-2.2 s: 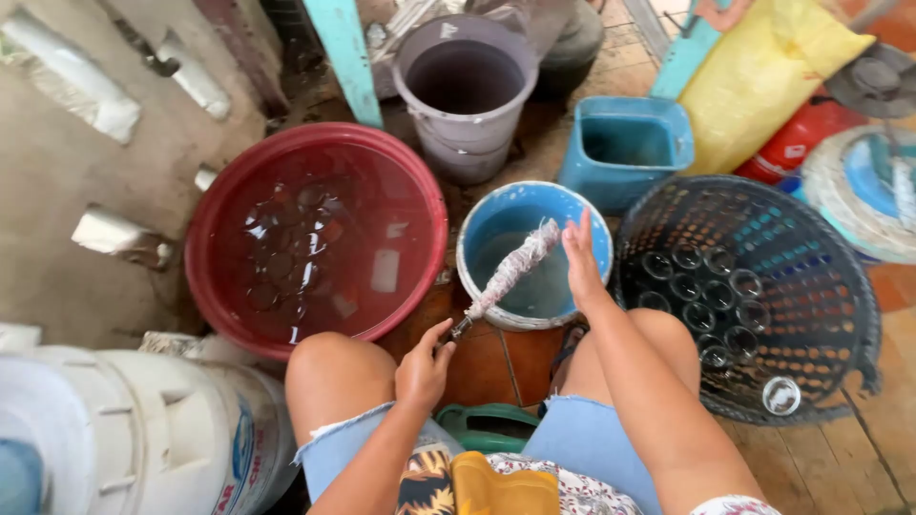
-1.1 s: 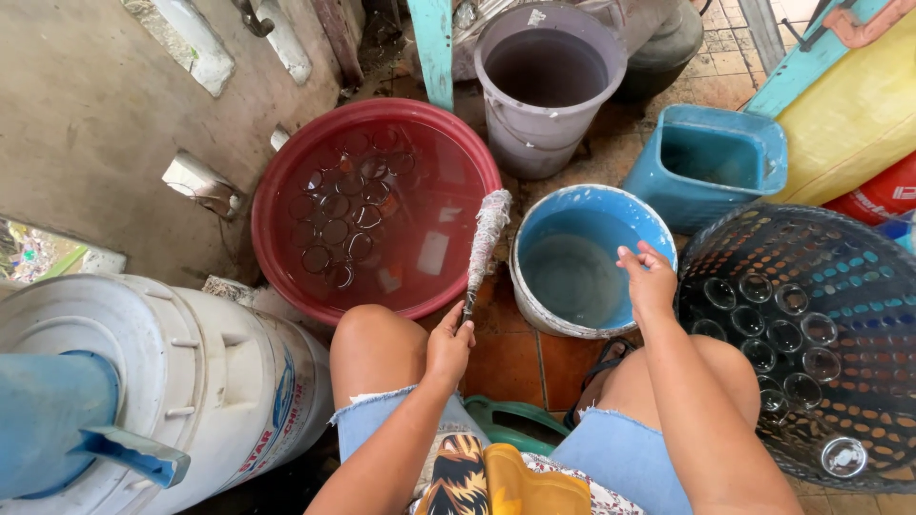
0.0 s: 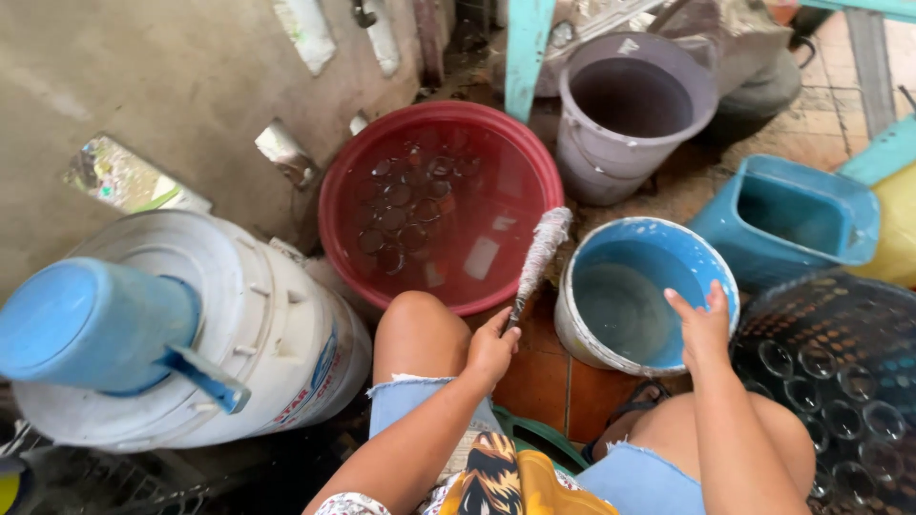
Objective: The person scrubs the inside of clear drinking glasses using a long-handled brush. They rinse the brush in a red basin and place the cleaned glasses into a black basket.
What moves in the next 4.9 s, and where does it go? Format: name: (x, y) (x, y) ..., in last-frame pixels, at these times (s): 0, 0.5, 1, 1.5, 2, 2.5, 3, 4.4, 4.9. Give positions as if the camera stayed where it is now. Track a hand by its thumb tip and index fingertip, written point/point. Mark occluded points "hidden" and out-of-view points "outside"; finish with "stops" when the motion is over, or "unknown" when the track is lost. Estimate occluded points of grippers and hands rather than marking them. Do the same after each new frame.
long-handled cloth-wrapped brush: (534, 270) (529, 266) (535, 265) (502, 193) (465, 143) (479, 153) (479, 177) (477, 182) (481, 216)
left hand: (518, 327)/(514, 307) (512, 328)/(507, 304) (516, 329)/(511, 306) (470, 258)/(471, 237) (428, 154)/(440, 152) (462, 153)/(458, 152) (459, 152)/(456, 159) (456, 174)/(454, 177) (469, 203)/(466, 207)
right hand: (666, 291)/(720, 283) (665, 292)/(706, 284) (663, 293)/(705, 283) (666, 289)/(707, 279) (680, 270)/(701, 259) (674, 271)/(692, 260) (669, 270)/(688, 260) (662, 268)/(685, 254) (657, 269)/(679, 256)

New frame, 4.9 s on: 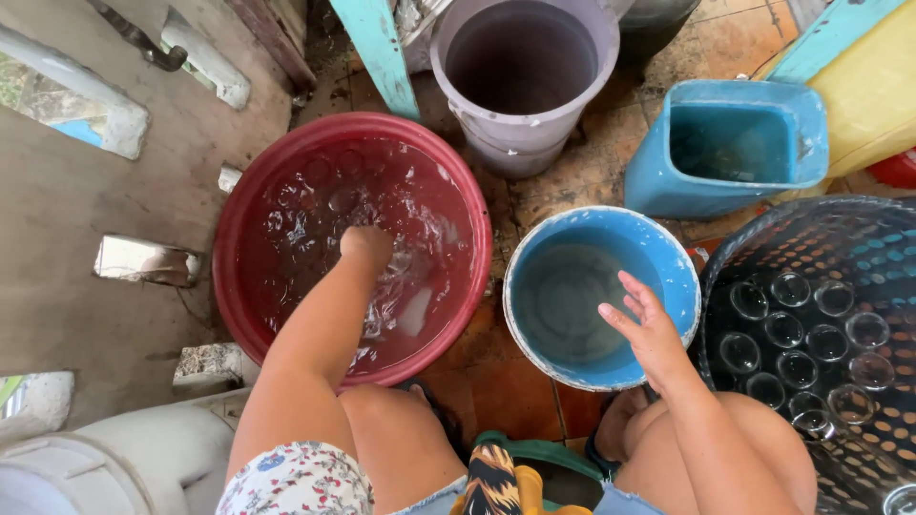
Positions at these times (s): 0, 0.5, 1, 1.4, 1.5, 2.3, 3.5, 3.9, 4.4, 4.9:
long-handled cloth-wrapped brush: (399, 257) (398, 264) (398, 265) (413, 271) (415, 272) (417, 246) (351, 218) (328, 258) (313, 208) (379, 167)
clear drinking glass: hidden hidden hidden (427, 248) (430, 244) (428, 205) (408, 126) (449, 123) (445, 154) (650, 227)
left hand: (379, 251)/(379, 252) (393, 278)/(386, 276) (389, 295)/(387, 296) (392, 304)/(382, 321) (391, 310)/(385, 330) (403, 302)/(408, 313) (309, 279)/(319, 287) (271, 311)/(270, 313) (285, 274)/(287, 270) (420, 212)/(428, 201)
right hand: (600, 310)/(622, 274) (596, 312)/(615, 276) (596, 312)/(616, 274) (595, 307)/(614, 271) (591, 307)/(610, 271) (593, 313)/(616, 278) (399, 82)/(427, 77) (441, 106)/(496, 70) (425, 158)/(463, 72) (716, 249)/(701, 238)

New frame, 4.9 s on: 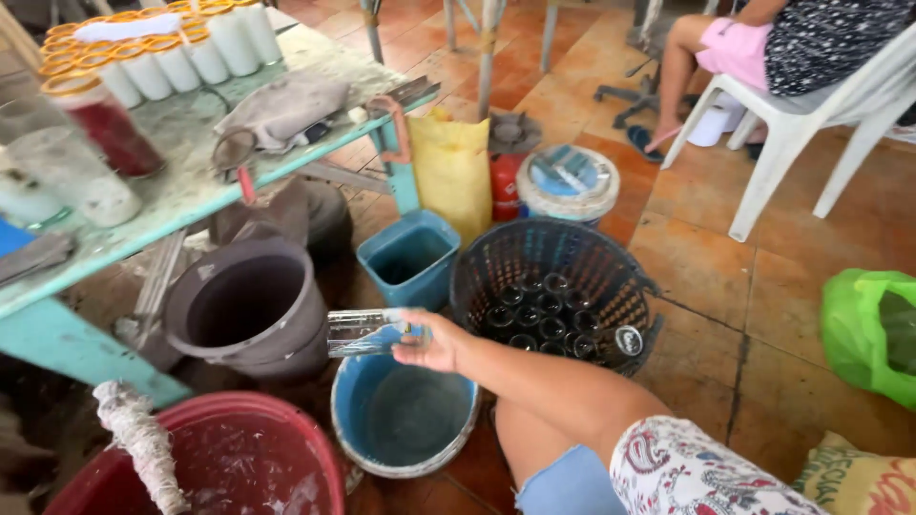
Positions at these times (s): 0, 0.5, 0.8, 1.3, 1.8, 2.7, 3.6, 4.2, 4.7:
long-handled cloth-wrapped brush: (150, 461) (308, 397) (358, 417) (390, 421) (403, 404) (410, 409) (410, 410) (393, 403) (389, 437)
clear drinking glass: (369, 332) (408, 351) (418, 339) (427, 345) (425, 354) (431, 334) (422, 336) (425, 345) (419, 344)
left hand: (217, 463)/(221, 450) (342, 467)/(332, 454) (359, 470)/(348, 468) (381, 465)/(381, 445) (391, 485)/(390, 439) (381, 509)/(388, 457) (382, 499)/(385, 459) (373, 480)/(372, 444) (381, 481)/(391, 458)
right hand: (405, 314)/(403, 316) (440, 355)/(403, 352) (437, 328)/(409, 338) (437, 333)/(420, 340) (429, 333)/(424, 352) (437, 318)/(426, 329) (433, 322)/(415, 325) (430, 336)/(423, 345) (437, 321)/(409, 347)

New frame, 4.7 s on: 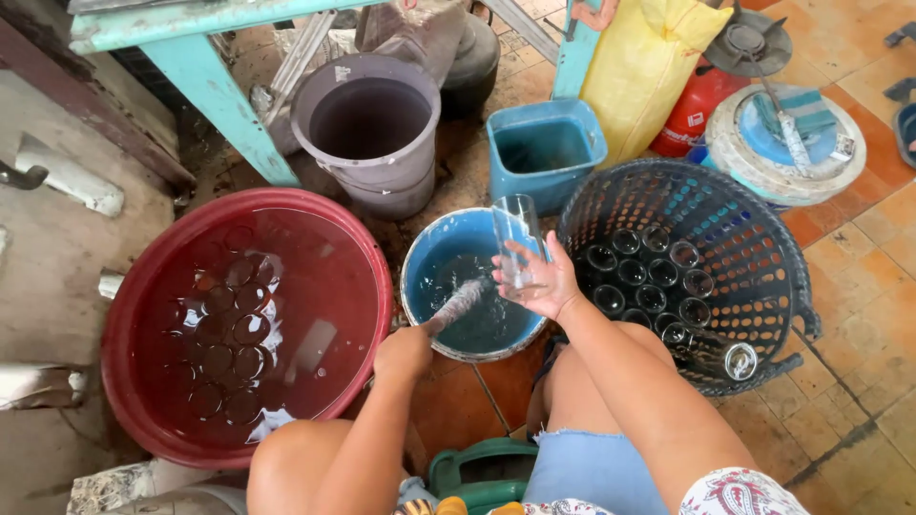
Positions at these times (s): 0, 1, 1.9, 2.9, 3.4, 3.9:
long-handled cloth-wrapped brush: (449, 310) (477, 308) (435, 275) hidden hidden (474, 289)
left hand: (426, 342)/(442, 328) (425, 369)/(438, 340) (410, 324)/(420, 298) unknown
right hand: (550, 231)/(508, 241) (558, 227)/(530, 231) (541, 236)/(506, 232) (546, 226)/(523, 244) (543, 225)/(515, 238) (538, 227)/(494, 250)

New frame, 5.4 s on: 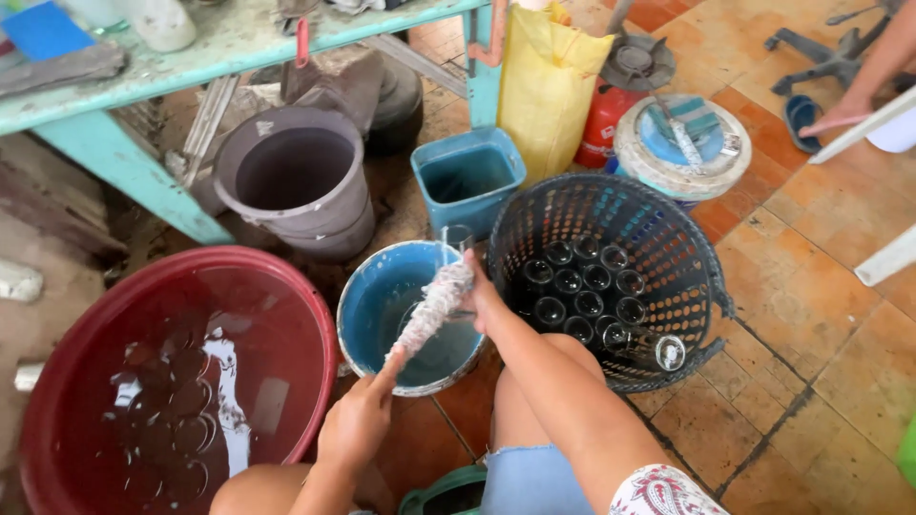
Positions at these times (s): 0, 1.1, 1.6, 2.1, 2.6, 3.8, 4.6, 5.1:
long-handled cloth-wrapped brush: (424, 320) (412, 335) (424, 332) (404, 305) (377, 310) (399, 307) (393, 295) (398, 343)
clear drinking glass: (458, 269) (446, 276) (453, 271) (443, 288) (436, 286) (438, 288) (439, 283) (447, 261)
left hand: (384, 393)/(401, 348) (386, 399)/(388, 358) (391, 410)/(402, 365) (383, 371)/(392, 332) (361, 344)/(373, 320) (372, 376)/(386, 332) (366, 362)/(384, 311) (383, 366)/(388, 354)
right hand: (473, 251)/(447, 272) (453, 258)/(436, 286) (472, 253)/(454, 262) (446, 265)/(439, 277) (447, 261)/(433, 269) (453, 260)/(443, 271) (450, 263)/(449, 267) (466, 249)/(443, 256)

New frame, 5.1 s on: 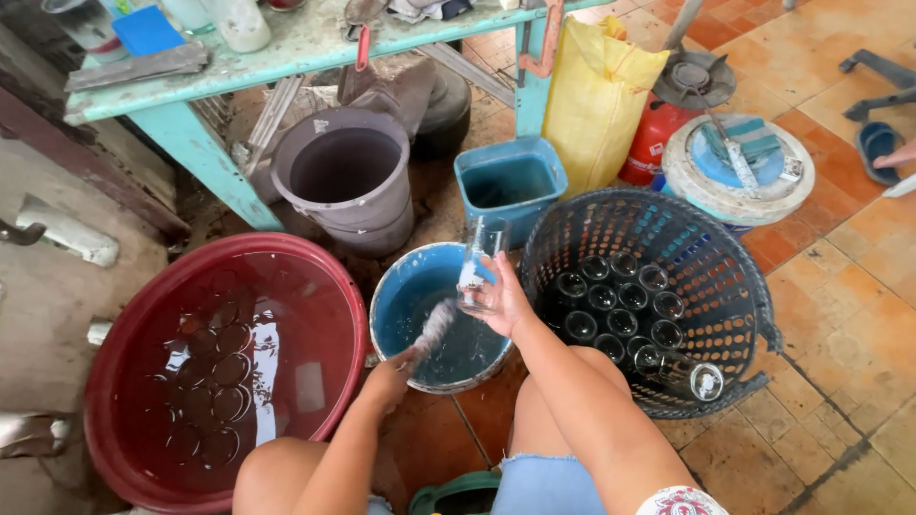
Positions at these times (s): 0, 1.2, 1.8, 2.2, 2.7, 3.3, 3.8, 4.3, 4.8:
long-handled cloth-wrapped brush: (426, 339) (449, 325) (442, 303) (448, 320) (454, 307) (465, 287) (453, 293) (421, 293) (427, 338)
clear drinking glass: (481, 263) (472, 285) (470, 294) (463, 291) (461, 293) (467, 288) (470, 283) (464, 295) (468, 271)
left hand: (410, 359)/(415, 348) (417, 392)/(430, 350) (414, 365)/(425, 328) (417, 382)/(429, 342) (422, 373)/(434, 328) (431, 355)/(441, 314) (424, 356)/(432, 321) (402, 348)/(410, 312) (412, 349)/(410, 342)
right hand: (500, 253)/(478, 258) (491, 267)/(464, 287) (477, 266)/(457, 286) (483, 278)/(468, 287) (477, 278)/(463, 290) (483, 265)/(460, 280) (490, 267)/(471, 274) (475, 268)/(467, 280) (488, 258)/(469, 277)

